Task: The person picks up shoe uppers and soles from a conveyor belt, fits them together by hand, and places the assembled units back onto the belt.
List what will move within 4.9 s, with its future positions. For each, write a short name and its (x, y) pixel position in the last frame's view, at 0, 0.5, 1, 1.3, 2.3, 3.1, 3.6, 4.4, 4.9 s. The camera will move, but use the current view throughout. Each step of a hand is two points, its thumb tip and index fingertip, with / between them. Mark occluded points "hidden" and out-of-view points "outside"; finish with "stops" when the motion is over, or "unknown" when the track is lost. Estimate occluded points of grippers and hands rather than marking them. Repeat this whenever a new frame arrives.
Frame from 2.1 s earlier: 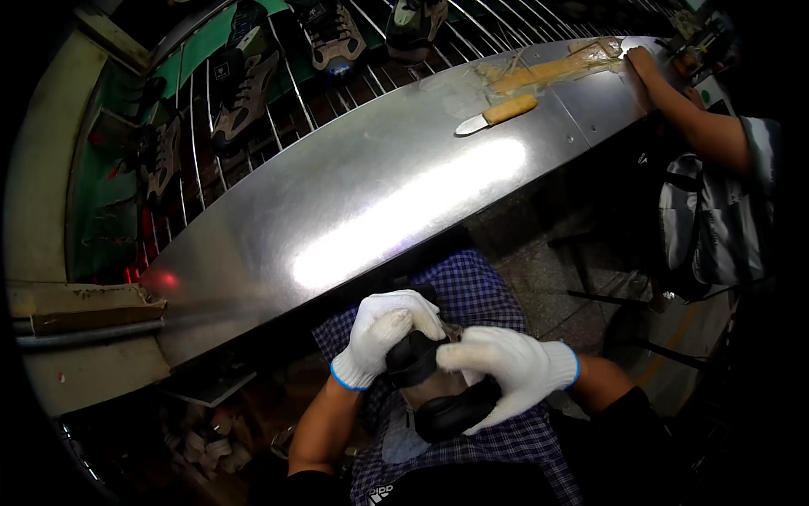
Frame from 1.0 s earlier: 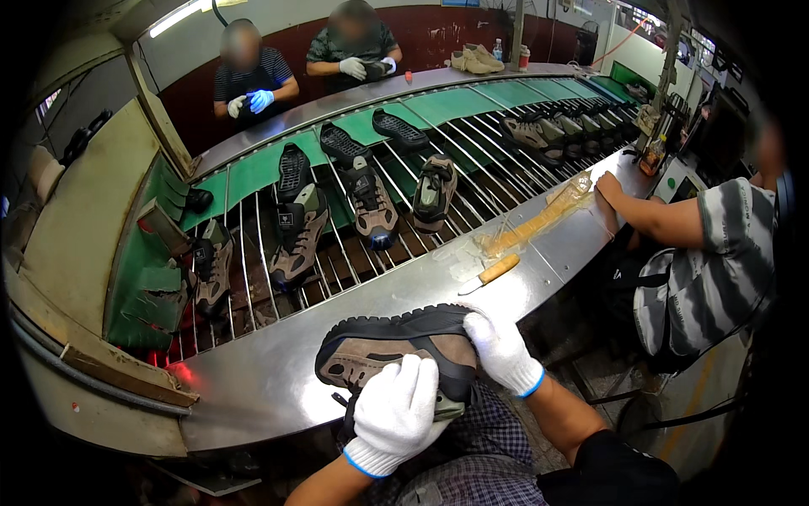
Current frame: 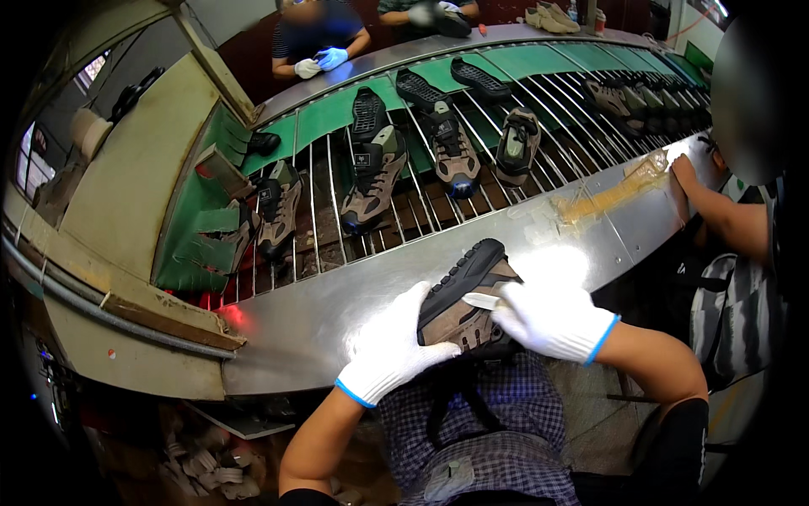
brown and black shoe with sole: (465, 307) (459, 308) (433, 287) (389, 321) (423, 283) (438, 293) (444, 285) (429, 314) (413, 308)
wooden-handled knife: (496, 305) (499, 295) (520, 290) (443, 387) (421, 362) (451, 273) (451, 277) (452, 283) (527, 260)
left hand: (456, 352)/(426, 285) (446, 348)/(417, 291) (415, 347)/(369, 280) (343, 345)/(315, 289) (371, 310)/(354, 294) (440, 314)/(404, 264) (422, 316)/(396, 269) (441, 313)/(421, 253) (380, 350)/(339, 315)
right hand: (500, 320)/(513, 308) (503, 311)/(517, 298) (482, 306)/(491, 300) (429, 382)/(412, 351) (430, 357)/(416, 336) (450, 281)/(478, 265) (415, 339)/(440, 327) (456, 296)/(476, 281) (514, 273)/(532, 254)

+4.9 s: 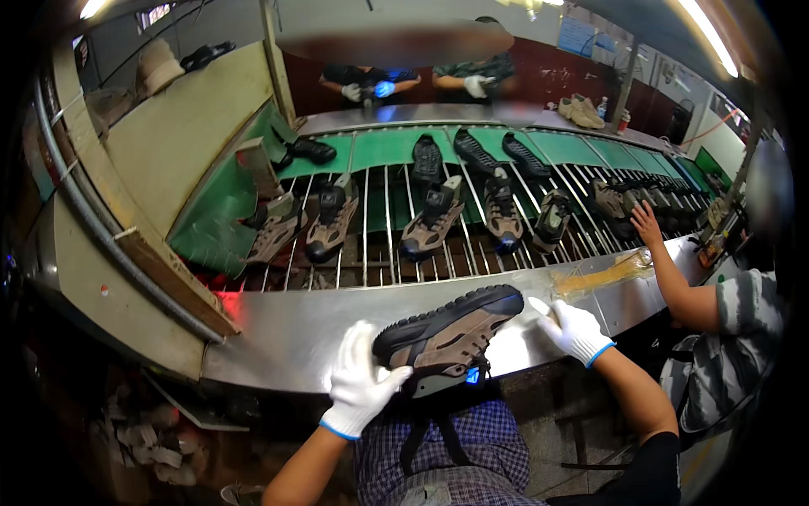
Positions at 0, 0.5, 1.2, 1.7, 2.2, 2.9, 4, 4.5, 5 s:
brown and black shoe with sole: (447, 339) (413, 311) (518, 283) (603, 241) (602, 235) stops
wooden-handled knife: (549, 314) (551, 330) stops
black rubber sole: (427, 161) (427, 161) (427, 161) (427, 161) (427, 161) (405, 152) (384, 326) stops
black rubber sole: (311, 151) (311, 151) (311, 151) (311, 151) (311, 151) (314, 148) (266, 328) stops
brown and black shoe upper: (432, 219) (432, 219) (432, 219) (432, 219) (432, 219) (432, 219) (432, 219) (432, 219) (449, 231)
left hand: (413, 372)/(382, 331) (400, 330)/(356, 292) (508, 354)/(497, 292) (331, 351)/(314, 333) (335, 309)/(319, 287) (337, 170)/(328, 153) (314, 406)/(288, 374) (361, 365)/(343, 346) (365, 358)/(348, 341)
right hand: (535, 324)/(549, 312) (459, 339)/(469, 285) (459, 343)/(508, 301) (608, 262)/(634, 240) (420, 244)/(414, 214) (418, 178)/(407, 147) (448, 308)/(474, 272) (456, 210)/(436, 187) (474, 235)/(464, 209)

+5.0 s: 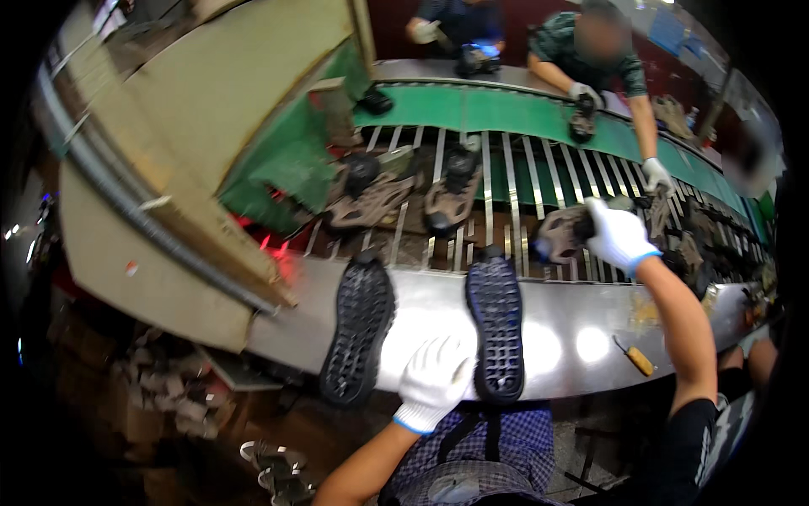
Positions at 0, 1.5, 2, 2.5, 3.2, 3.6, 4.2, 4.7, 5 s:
black rubber sole: (496, 326) (473, 332) (500, 388) (497, 402) (525, 425) (523, 429) (527, 430) (529, 403) (523, 414)
brown and black shoe upper: (575, 230) (562, 358) (553, 433) (532, 438) (515, 463) (517, 466) (517, 467) (514, 461) (502, 471)
left hand: (468, 357)/(454, 338) (491, 262)/(491, 248) (502, 313)/(500, 320) (510, 323)/(508, 338) (561, 409)/(550, 413) (562, 414)/(550, 416) (563, 415)/(552, 416) (537, 414)/(542, 386) (503, 424)/(511, 414)
right hand: (595, 239)/(590, 207) (583, 305)/(571, 298) (564, 429)/(558, 427) (562, 418)/(523, 417) (543, 445)/(513, 442) (546, 445)/(516, 442) (548, 447)/(515, 441) (537, 449)/(508, 436) (513, 459)/(500, 453)

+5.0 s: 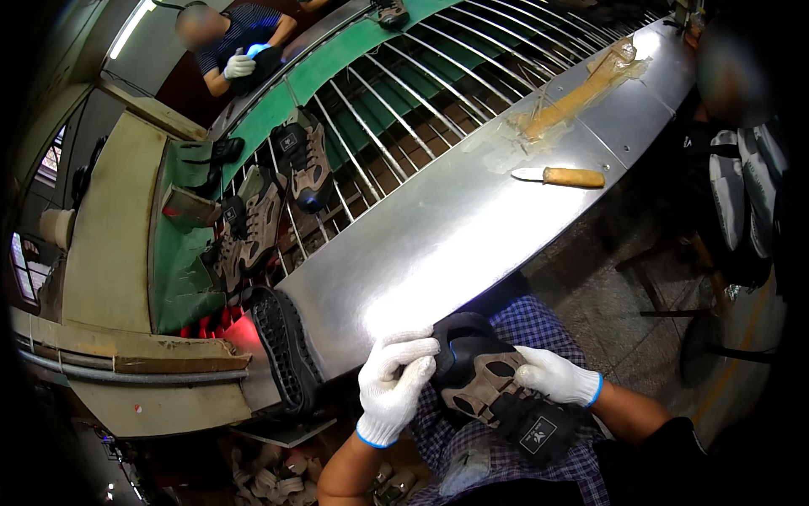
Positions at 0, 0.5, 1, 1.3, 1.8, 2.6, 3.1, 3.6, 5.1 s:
black rubber sole: (464, 331) (465, 347) (515, 334) (520, 331) (536, 320) (536, 329) (543, 326) (446, 311) (465, 353)
brown and black shoe upper: (502, 395) (498, 409) (555, 370) (556, 371) (556, 371) (562, 378) (569, 374) (448, 373) (453, 398)
left hand: (430, 360)/(432, 345) (426, 390)/(430, 364) (502, 312)/(528, 283) (507, 299)/(524, 276) (502, 326)/(526, 287) (504, 370)/(509, 301) (530, 384)/(497, 311) (401, 337)/(391, 271) (423, 303)/(423, 313)
right hand: (510, 375)/(499, 372) (504, 385)/(485, 370) (573, 327)/(524, 362) (565, 336)/(533, 367) (567, 338)/(538, 365) (574, 341)/(540, 365) (577, 337)/(541, 357) (463, 389)/(481, 341) (454, 329)/(434, 303)

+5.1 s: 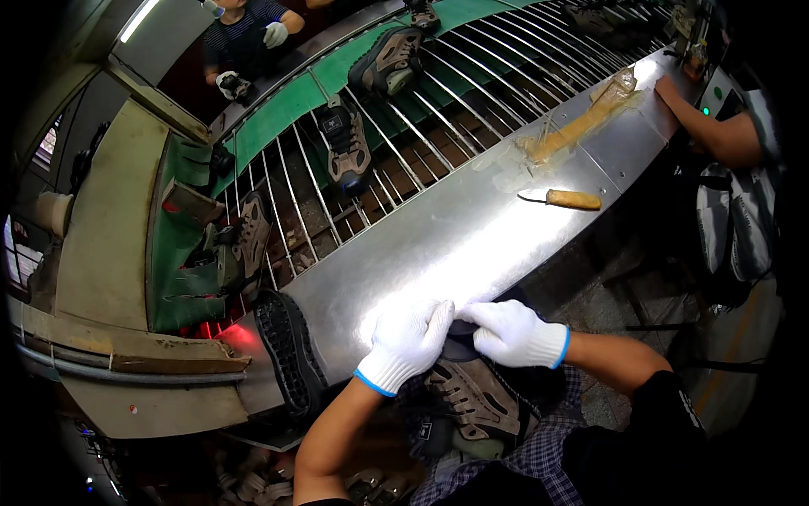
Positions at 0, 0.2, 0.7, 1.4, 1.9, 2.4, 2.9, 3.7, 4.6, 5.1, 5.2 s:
black rubber sole: (487, 354) (477, 347) (455, 340) (483, 392) (528, 377) (532, 409) (532, 390) (524, 380) (487, 432) (496, 443) (503, 439)
brown and black shoe upper: (475, 398) (476, 401) (470, 394) (432, 432) (452, 403) (467, 379) (496, 346) (495, 342) (461, 402) (472, 415) (476, 413)
left hand: (450, 306)/(446, 317) (452, 305)/(446, 320) (400, 300)/(421, 301) (391, 366)/(431, 353) (516, 394)/(499, 326) (441, 331)/(457, 339) (531, 409)/(500, 386) (526, 397)/(491, 387) (433, 360)/(470, 360) (454, 372)/(478, 383) (450, 374)/(475, 382)
right hand: (476, 332)/(455, 308) (492, 355)/(469, 312) (482, 390)/(465, 331) (568, 460)/(515, 393) (490, 363)/(474, 295) (564, 446)/(555, 416) (540, 420)/(535, 361) (542, 411)/(531, 341) (503, 457)/(474, 395) (508, 457)/(478, 397) (514, 451)/(488, 389)

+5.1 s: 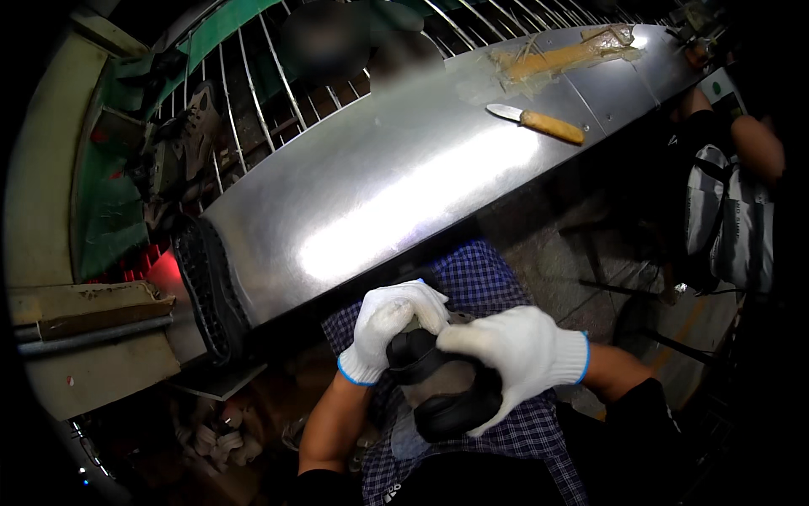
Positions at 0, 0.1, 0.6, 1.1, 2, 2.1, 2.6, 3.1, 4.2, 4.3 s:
wooden-handled knife: (537, 123) (537, 123) (537, 123) (537, 123) (412, 192) (388, 243) (433, 168) (446, 191) (301, 213) (294, 235)
black rubber sole: (460, 410) (469, 406) (373, 147) (382, 167) (382, 150) (389, 150) (393, 134) (399, 140) (166, 149) (164, 148)
brown and black shoe upper: (430, 372) (436, 371) (388, 209) (379, 218) (406, 177) (421, 189) (411, 195) (417, 197) (225, 180) (222, 183)
left hand: (408, 314)/(438, 331) (404, 318)/(435, 330) (456, 263)/(367, 211) (488, 251)/(471, 213) (395, 230)/(339, 166) (396, 229)/(343, 166) (407, 201)/(362, 142) (393, 211)/(357, 142) (182, 166)/(171, 117) (179, 171)/(169, 122)
right hand: (473, 427)/(436, 348) (481, 420)/(449, 339) (485, 116)/(439, 107) (454, 150)/(458, 124) (424, 223)/(425, 202) (392, 267)/(415, 247) (426, 175)/(447, 168) (449, 206)/(476, 198) (274, 242)/(304, 168) (274, 261)/(296, 186)

